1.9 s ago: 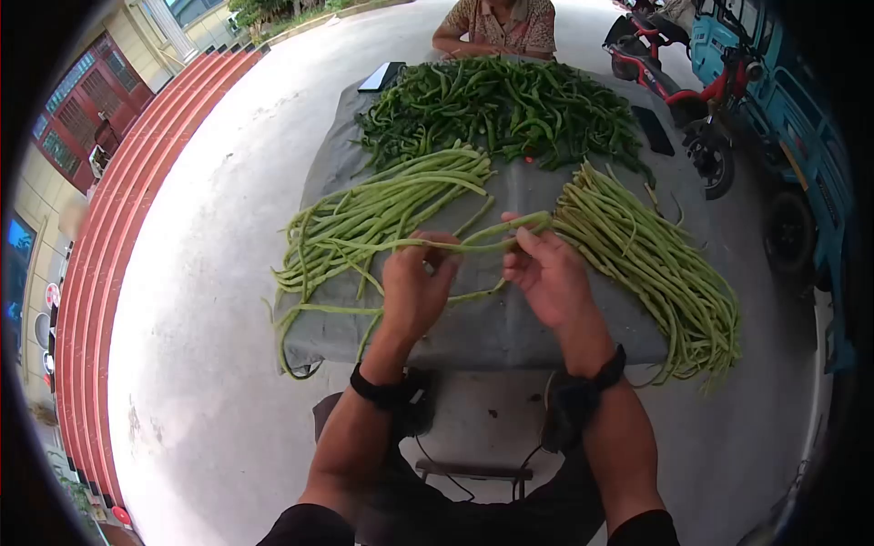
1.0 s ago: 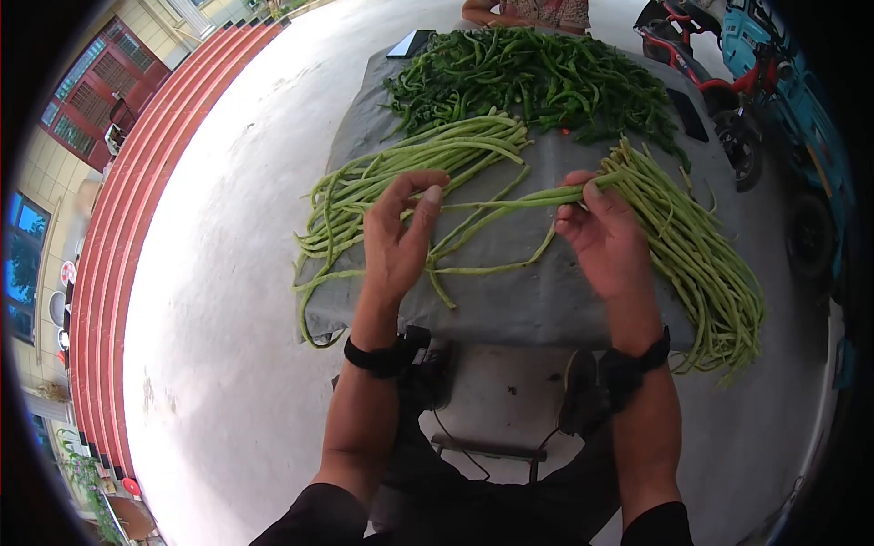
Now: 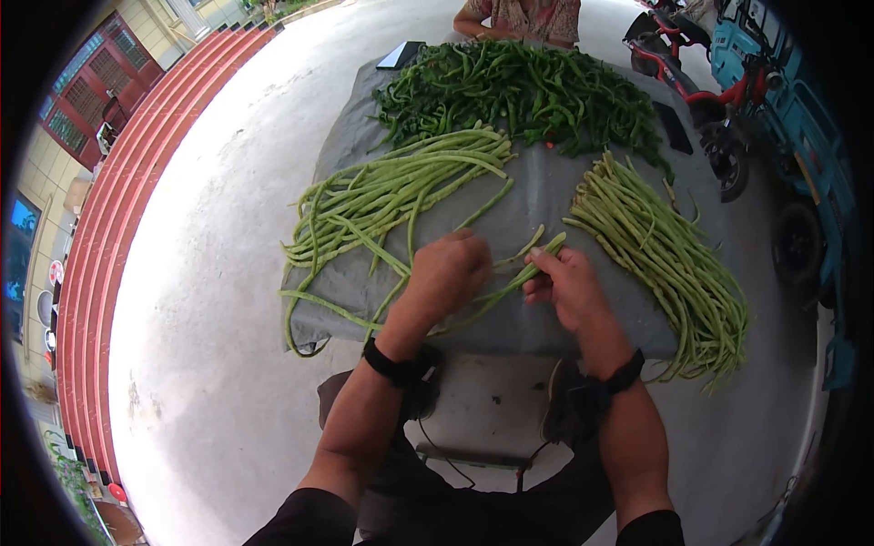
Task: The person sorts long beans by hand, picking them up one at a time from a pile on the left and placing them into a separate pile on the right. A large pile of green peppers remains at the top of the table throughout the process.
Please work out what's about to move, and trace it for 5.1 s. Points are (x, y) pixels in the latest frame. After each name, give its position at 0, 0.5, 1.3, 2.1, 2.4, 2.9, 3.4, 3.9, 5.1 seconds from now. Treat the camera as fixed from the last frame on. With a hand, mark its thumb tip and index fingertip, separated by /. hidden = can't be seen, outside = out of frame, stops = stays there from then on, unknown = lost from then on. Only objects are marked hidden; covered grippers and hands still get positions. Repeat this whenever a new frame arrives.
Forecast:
bunch of long beans: (500, 293) (510, 277) (504, 264) (500, 271) (504, 266) (504, 262) (506, 259) (522, 242) (523, 241)
long bean: (451, 277) (472, 263) (478, 270) hidden hidden hidden hidden hidden hidden
long bean: (457, 229) (457, 229) (457, 229) (471, 224) (491, 234) (499, 243) (506, 248) hidden hidden
left hand: (484, 272)/(480, 261) (492, 264)/(489, 254) (485, 265)/(481, 261) (461, 238)/(459, 226) (473, 247)/(470, 236) (475, 258)/(475, 250) (481, 250)/(490, 239) (521, 253)/(523, 247) (517, 236)/(514, 251)
right hand: (533, 248)/(526, 260) (540, 239)/(525, 237) (547, 225)/(539, 227) (541, 232)/(537, 237) (546, 230)/(543, 231) (548, 230)/(536, 217) (550, 228)/(539, 218) (539, 228)/(528, 223) (535, 232)/(527, 222)

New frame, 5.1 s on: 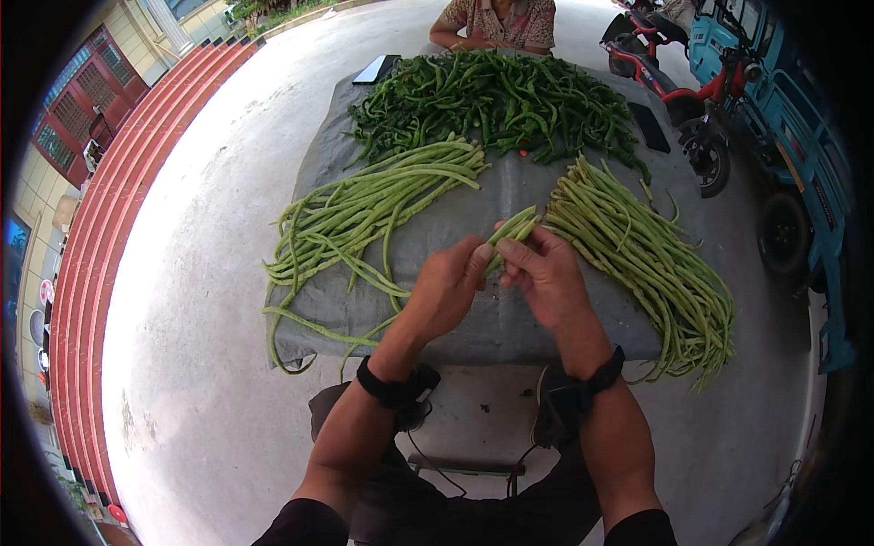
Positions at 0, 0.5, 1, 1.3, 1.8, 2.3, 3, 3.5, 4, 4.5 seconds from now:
bunch of long beans: (494, 251) (492, 250) (492, 254) (492, 254) (495, 255) (495, 262) (496, 250) (493, 252) (487, 250) (503, 224)
left hand: (488, 246)/(487, 261) (487, 247)/(486, 264) (485, 250)/(484, 262) (485, 251)/(487, 259) (499, 271)/(494, 258) (496, 287)/(490, 260) (492, 276)/(489, 253) (491, 275)/(475, 257) (472, 264)/(461, 249) (425, 248)/(415, 235)
right hand: (505, 241)/(498, 232) (501, 243)/(495, 236) (509, 238)/(498, 231) (510, 237)/(499, 230) (513, 235)/(503, 225) (511, 235)/(510, 234) (498, 251)/(493, 239) (517, 234)/(511, 224) (546, 215)/(538, 208) (658, 198)/(650, 186)

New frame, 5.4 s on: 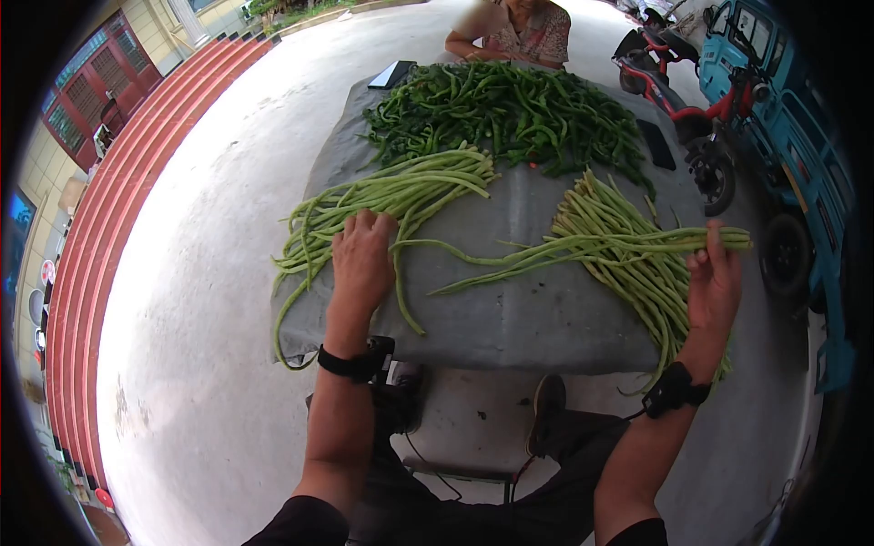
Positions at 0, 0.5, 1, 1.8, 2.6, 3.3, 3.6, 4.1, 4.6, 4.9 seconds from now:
bunch of long beans: (587, 247) (633, 261) (664, 277) (675, 213) (744, 199) (684, 257) (671, 258) stops
left hand: (385, 251)/(389, 227) (553, 266)/(559, 243) (669, 302)/(684, 244) (783, 210)/(766, 164) unknown
right hand: (718, 231)/(713, 220) (701, 238)/(699, 221) (691, 269)/(699, 247) (594, 317)/(584, 258) (685, 283)/(671, 257) (761, 333)/(756, 321) (730, 325)/(729, 315) (721, 312)/(724, 304) (716, 317)/(722, 306) (710, 324)/(720, 308)

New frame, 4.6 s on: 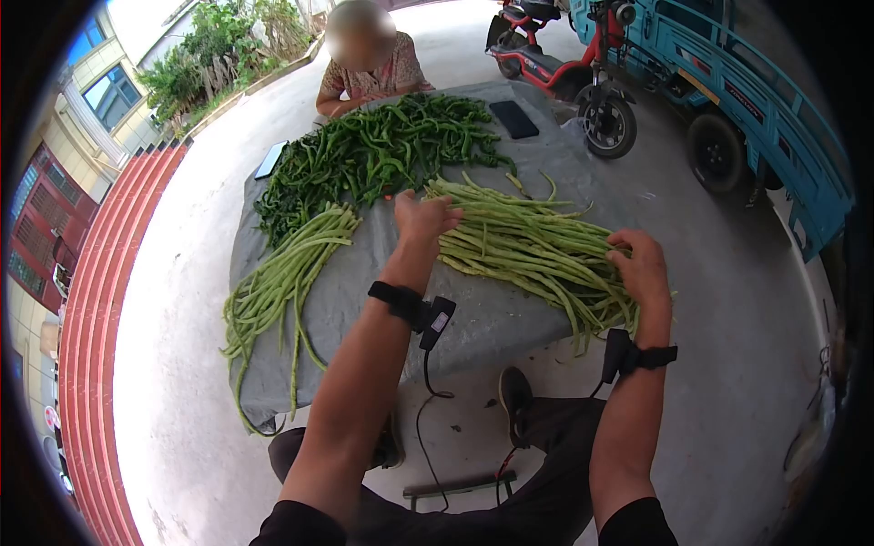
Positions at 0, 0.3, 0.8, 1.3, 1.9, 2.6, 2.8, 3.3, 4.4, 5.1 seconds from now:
thin pale long bean: hidden hidden hidden hidden hidden hidden hidden (293, 317) (319, 304) (365, 328)
left hand: (443, 197)/(429, 193) (428, 215)/(417, 203) (445, 239)/(440, 226) (452, 236)/(447, 223) (436, 245)/(431, 233) (326, 309)/(318, 303) (299, 320)/(288, 316) (269, 310)/(264, 307) (312, 320)/(313, 312) (365, 343)/(370, 335)
right hand: (612, 255)/(615, 241) (610, 264)/(614, 244) (609, 262)/(616, 239) (627, 238)/(634, 229) (618, 237)/(623, 230) (505, 238)/(510, 233) (471, 244)/(476, 239) (441, 252)/(447, 248) (426, 266)/(430, 258) (371, 297)/(376, 288)

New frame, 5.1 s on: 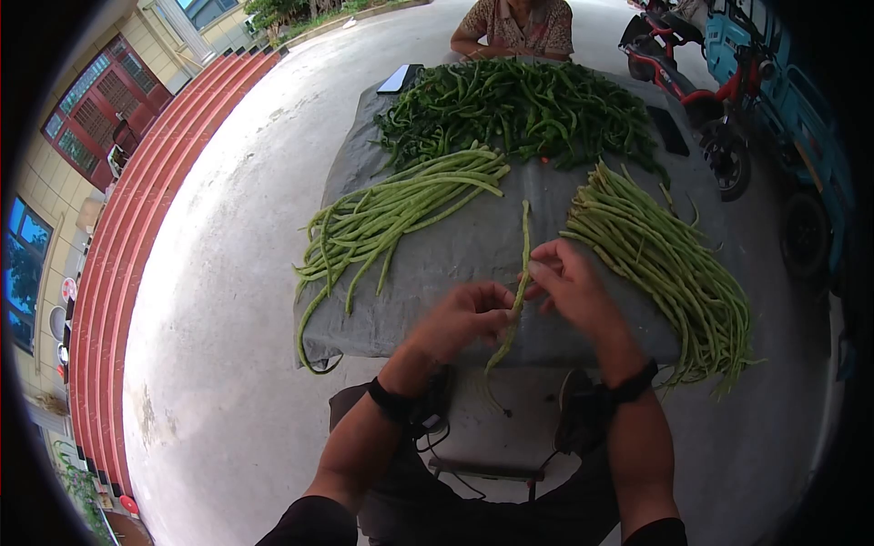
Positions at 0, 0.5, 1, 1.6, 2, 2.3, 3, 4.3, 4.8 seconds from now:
thin pale long bean: (519, 300) (555, 314) (561, 297) (564, 295) (570, 293) (570, 294) (557, 299) stops
long bean: hidden hidden hidden (415, 231) (417, 235) (422, 256) (434, 261) (479, 315) (485, 316)
left hand: (512, 316)/(515, 308) (534, 368)/(536, 354) (531, 343)/(533, 331) (440, 246)/(436, 219) (434, 245)/(429, 224) (442, 250)/(435, 245) (440, 267)/(439, 270) (424, 254)/(413, 244) (423, 263)/(414, 252)
right hand: (532, 266)/(534, 257) (546, 241)/(549, 236) (567, 231)/(562, 228) (566, 237)/(562, 237) (571, 238)/(567, 239) (572, 238)/(567, 238) (551, 249)/(549, 250) (559, 237)/(552, 245) (564, 235)/(556, 247)

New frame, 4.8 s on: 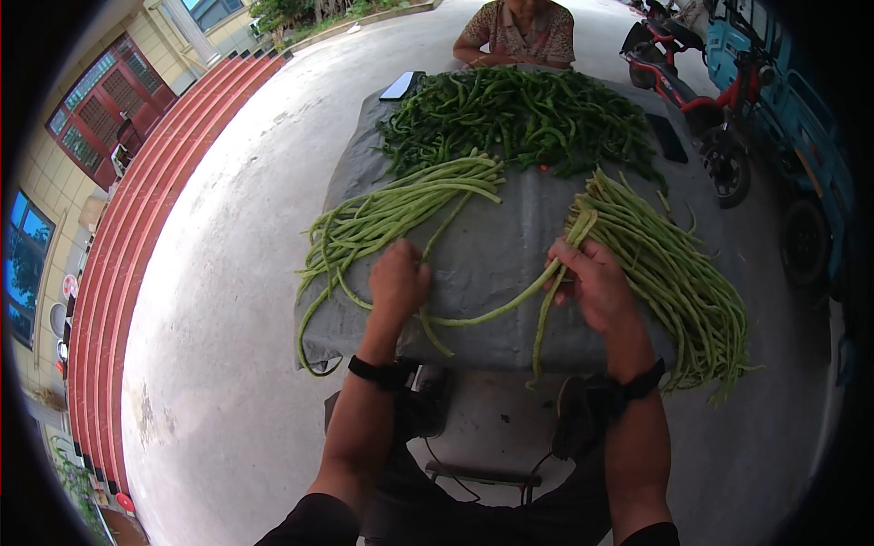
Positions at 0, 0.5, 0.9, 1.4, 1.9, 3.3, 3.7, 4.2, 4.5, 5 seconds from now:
long bean: (481, 319) (482, 321) (483, 327) (484, 331) (487, 319) (513, 297) (530, 309) (541, 304) (535, 297) (537, 289)
long bean: (418, 262) (384, 250) (392, 257) (418, 278) (445, 296) (465, 312) (479, 330) (487, 331) (498, 338) (497, 335)
left hand: (422, 268)/(413, 257) (391, 255)/(386, 240) (417, 250)/(408, 250) (448, 270)/(445, 266) (467, 295)/(464, 286) (509, 297)/(511, 292) (525, 323)/(526, 306) (525, 292)/(535, 283) (534, 283)/(555, 282) (532, 281)/(545, 295)
right hand: (559, 241)/(552, 253) (560, 243)/(554, 255) (552, 246)/(546, 256) (546, 250)/(539, 260) (553, 241)/(536, 238) (587, 223)/(579, 226) (610, 216)/(602, 218) (593, 219)/(581, 225) (563, 233)/(554, 242) (562, 237)/(548, 243)

